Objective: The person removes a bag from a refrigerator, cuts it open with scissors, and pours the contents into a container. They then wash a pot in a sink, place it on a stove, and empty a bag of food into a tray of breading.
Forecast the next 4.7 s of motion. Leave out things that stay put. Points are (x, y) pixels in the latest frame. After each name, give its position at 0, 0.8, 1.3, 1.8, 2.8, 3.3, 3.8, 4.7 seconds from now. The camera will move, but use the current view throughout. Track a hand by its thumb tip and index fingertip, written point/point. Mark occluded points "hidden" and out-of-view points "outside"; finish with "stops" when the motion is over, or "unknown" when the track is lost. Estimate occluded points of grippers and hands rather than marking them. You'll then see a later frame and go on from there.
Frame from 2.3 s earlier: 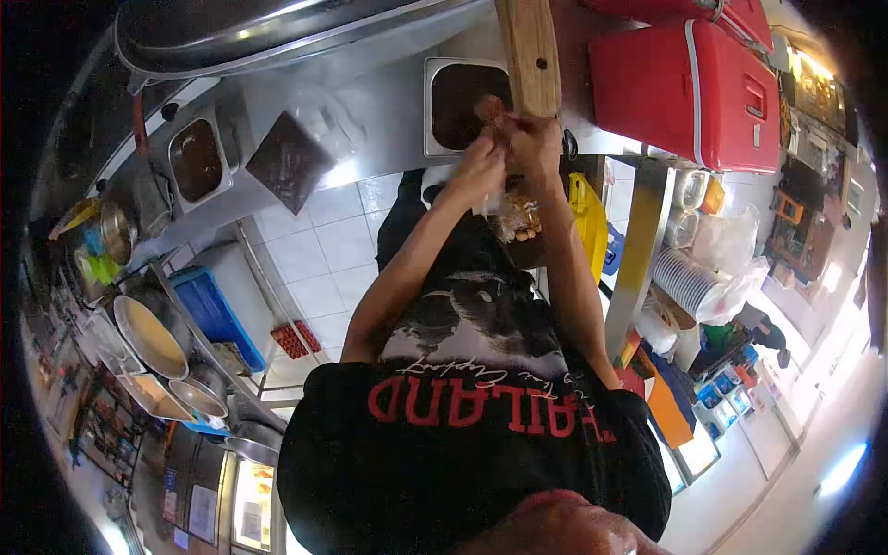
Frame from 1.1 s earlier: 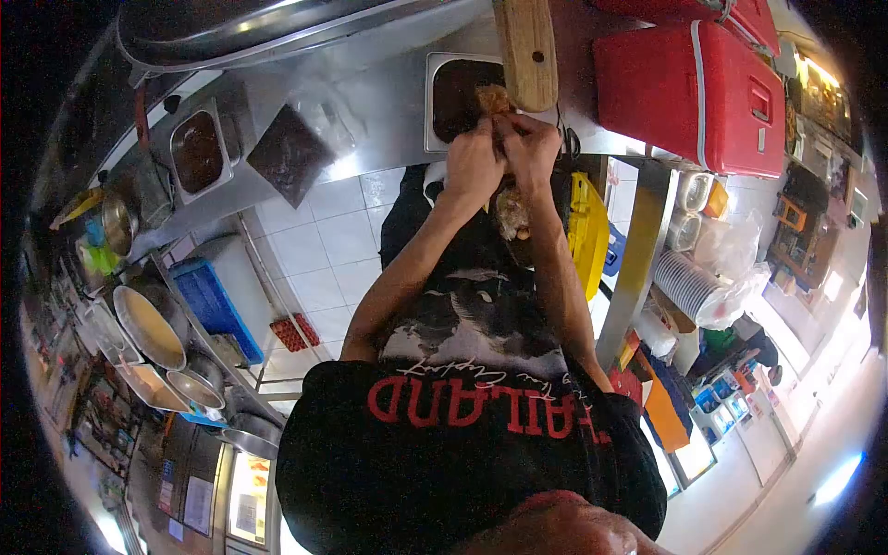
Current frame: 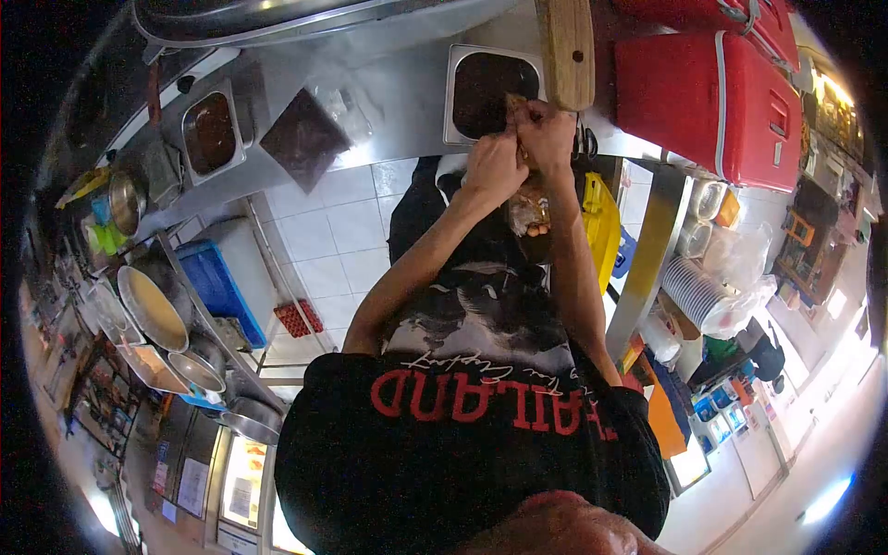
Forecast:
crumpled clear plastic sauce bag: (518, 122) (522, 141) (548, 218) hidden hidden hidden hidden hidden
clear plastic bag of dark sauce: (309, 136) (309, 136) (309, 136) (319, 132) (537, 212) (610, 279) (637, 264) (568, 258)
left hand: (519, 159)/(515, 142) (549, 190)/(543, 148) (291, 151)/(281, 144) (284, 140)/(287, 141) (508, 214)/(523, 206) (637, 260)/(646, 263) (644, 244)/(657, 248) (562, 243)/(566, 243)
right hand: (522, 109)/(528, 110) (552, 143)/(540, 136) (559, 247)/(557, 241) (515, 192)/(511, 180) (568, 229)/(580, 227) (656, 283)/(671, 285) (682, 296)/(695, 307) (602, 299)/(611, 291)

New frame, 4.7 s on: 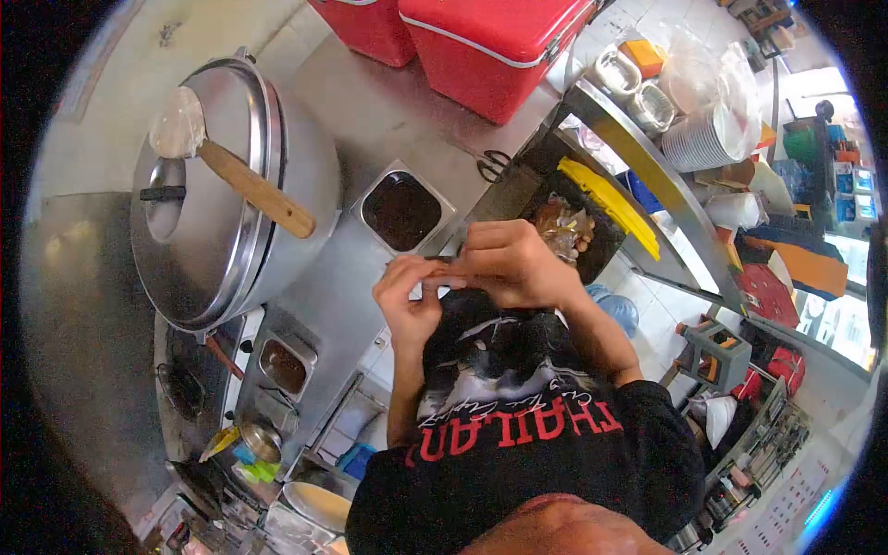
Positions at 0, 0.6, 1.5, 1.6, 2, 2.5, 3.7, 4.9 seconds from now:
clear plastic bag of dark sauce: (444, 272) (428, 244) (611, 212) (621, 223) (629, 232) (621, 247) (593, 242) (455, 274)
black-handled scissors: (491, 162) (483, 163) (684, 273) (686, 254) (684, 263) (656, 260) (612, 271) (481, 155)
left hand: (438, 267)/(438, 265) (379, 250)/(377, 249) (598, 180)/(602, 176) (615, 189)/(620, 186) (628, 200)/(635, 195) (620, 217)/(631, 214) (598, 249)/(600, 243) (445, 283)/(449, 278)
right hand: (474, 273)/(461, 264) (494, 164)/(496, 162) (665, 313)/(695, 274) (672, 312)/(712, 272) (675, 310)/(712, 279) (651, 310)/(685, 276) (608, 293)/(619, 292) (499, 161)/(501, 159)

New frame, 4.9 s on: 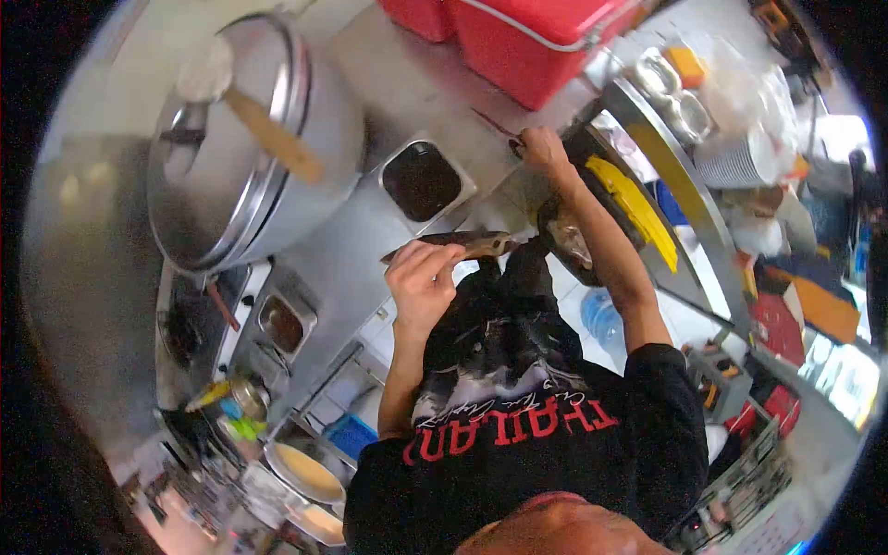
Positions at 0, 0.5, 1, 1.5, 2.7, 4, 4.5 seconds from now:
clear plastic bag of dark sauce: (465, 247) (416, 248) (417, 238) (421, 229) (430, 209) stops
left hand: (452, 254)/(457, 248) (385, 255)/(387, 247) (403, 198)/(396, 198) (410, 198)/(407, 205) (404, 198)/(424, 190) (423, 202)/(438, 191) (436, 193)/(442, 190)
right hand: (527, 146)/(529, 144) (444, 277)/(399, 233) (428, 237)/(420, 238) (436, 204)/(430, 216) (405, 233)/(417, 205) (425, 217)/(428, 221) (441, 211)/(453, 208)

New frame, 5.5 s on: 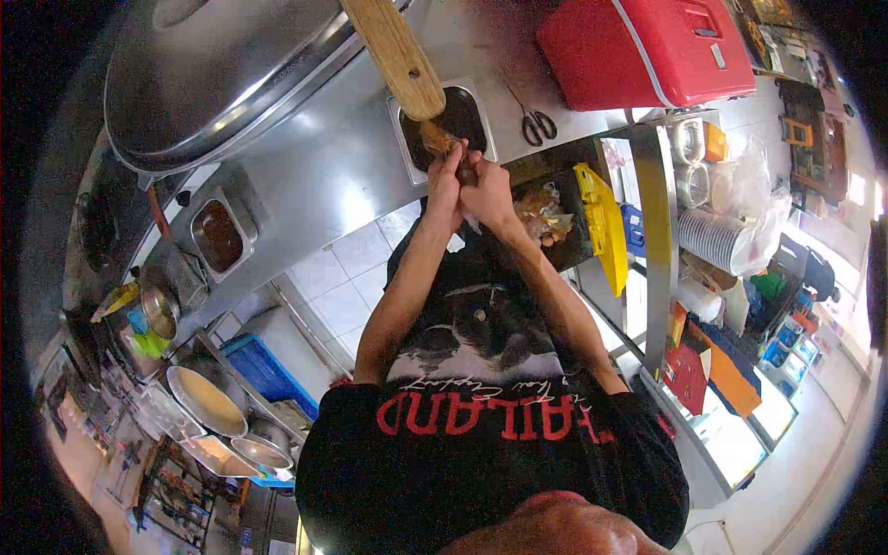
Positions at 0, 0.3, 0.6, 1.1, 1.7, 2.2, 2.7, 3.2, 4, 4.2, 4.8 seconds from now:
clear plastic bag of dark sauce: (447, 150) (451, 152) (466, 175) (464, 153) (450, 153) (471, 173) (451, 149) (453, 181) (449, 155) (455, 181) (453, 156)
right hand: (466, 179)/(467, 168) (465, 177)/(474, 169) (482, 164)/(468, 169) (467, 169)/(474, 156) (459, 177)/(468, 163) (470, 157)/(465, 150) (459, 173)/(466, 152) (456, 181)/(452, 166) (449, 179)/(452, 157) (450, 161)/(451, 157) (445, 177)/(455, 169)

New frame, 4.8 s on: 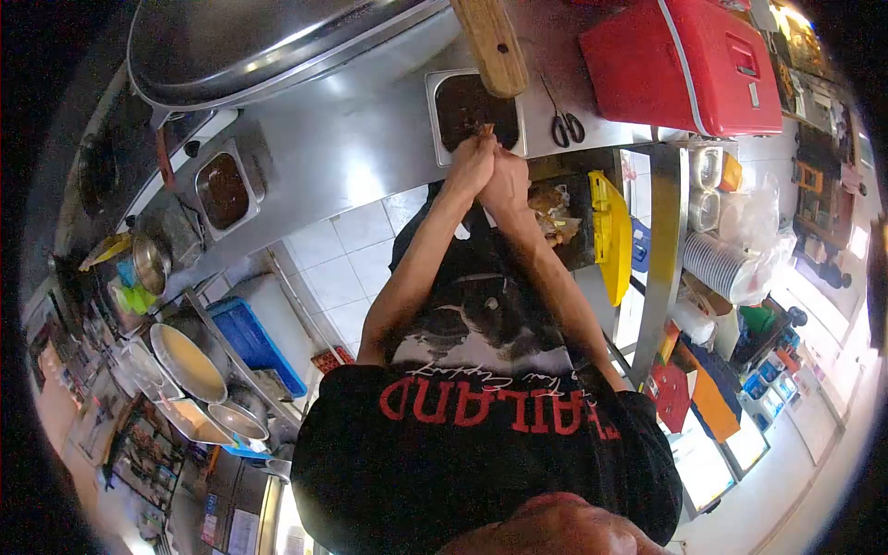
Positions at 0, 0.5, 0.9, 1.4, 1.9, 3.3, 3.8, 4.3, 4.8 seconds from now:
clear plastic bag of dark sauce: (486, 143) (490, 141) (486, 140) (487, 136) (511, 150) (571, 264) (564, 234) hidden hidden
left hand: (493, 141)/(499, 147) (486, 131)/(497, 131) (479, 129)/(488, 127) (467, 116)/(482, 115) (450, 122)/(476, 130) (444, 151)/(457, 150) (451, 169)/(466, 167) (358, 231)/(374, 217) (165, 309)/(168, 293)
right hand: (476, 162)/(487, 156) (489, 147)/(495, 146) (481, 155)/(488, 139) (486, 139)/(496, 133) (515, 139)/(517, 140) (577, 253)/(568, 252) (566, 245)/(575, 239) (498, 231)/(500, 225) (207, 274)/(204, 264)

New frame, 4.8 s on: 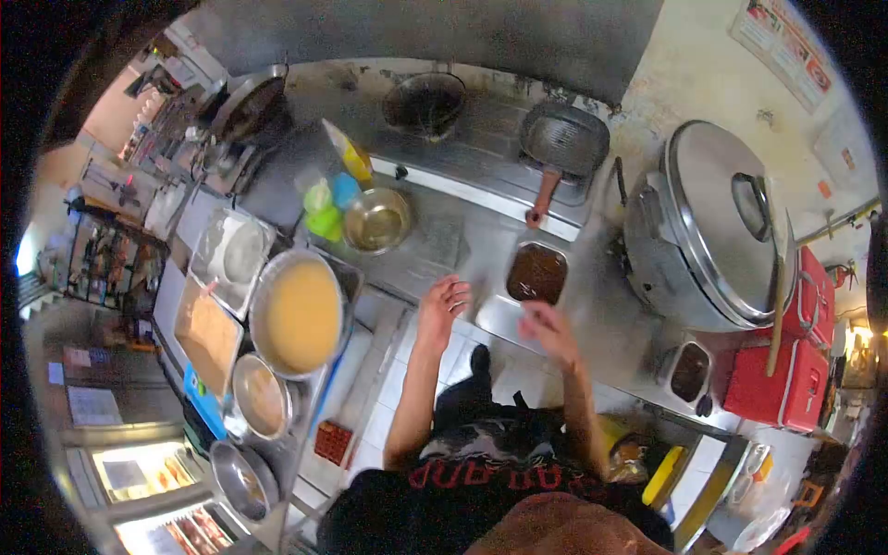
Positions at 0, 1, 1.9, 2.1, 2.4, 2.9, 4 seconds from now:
dark two-handled wok: (423, 105) (423, 105) (263, 237) (237, 372) (286, 544) outside outside
long-handled metal skimmer: (427, 122) (439, 115) (385, 222) (373, 233) hidden hidden hidden
left hand: (447, 285)/(459, 279) (385, 135)/(390, 140) (254, 323)/(256, 319) (270, 451)/(270, 443) outside outside outside
right hand: (530, 319)/(526, 309) (473, 171)/(468, 182) (409, 243)/(406, 247) (393, 258)/(392, 261) (386, 276)/(387, 282) (324, 482)/(327, 481) (224, 527)/(228, 527)

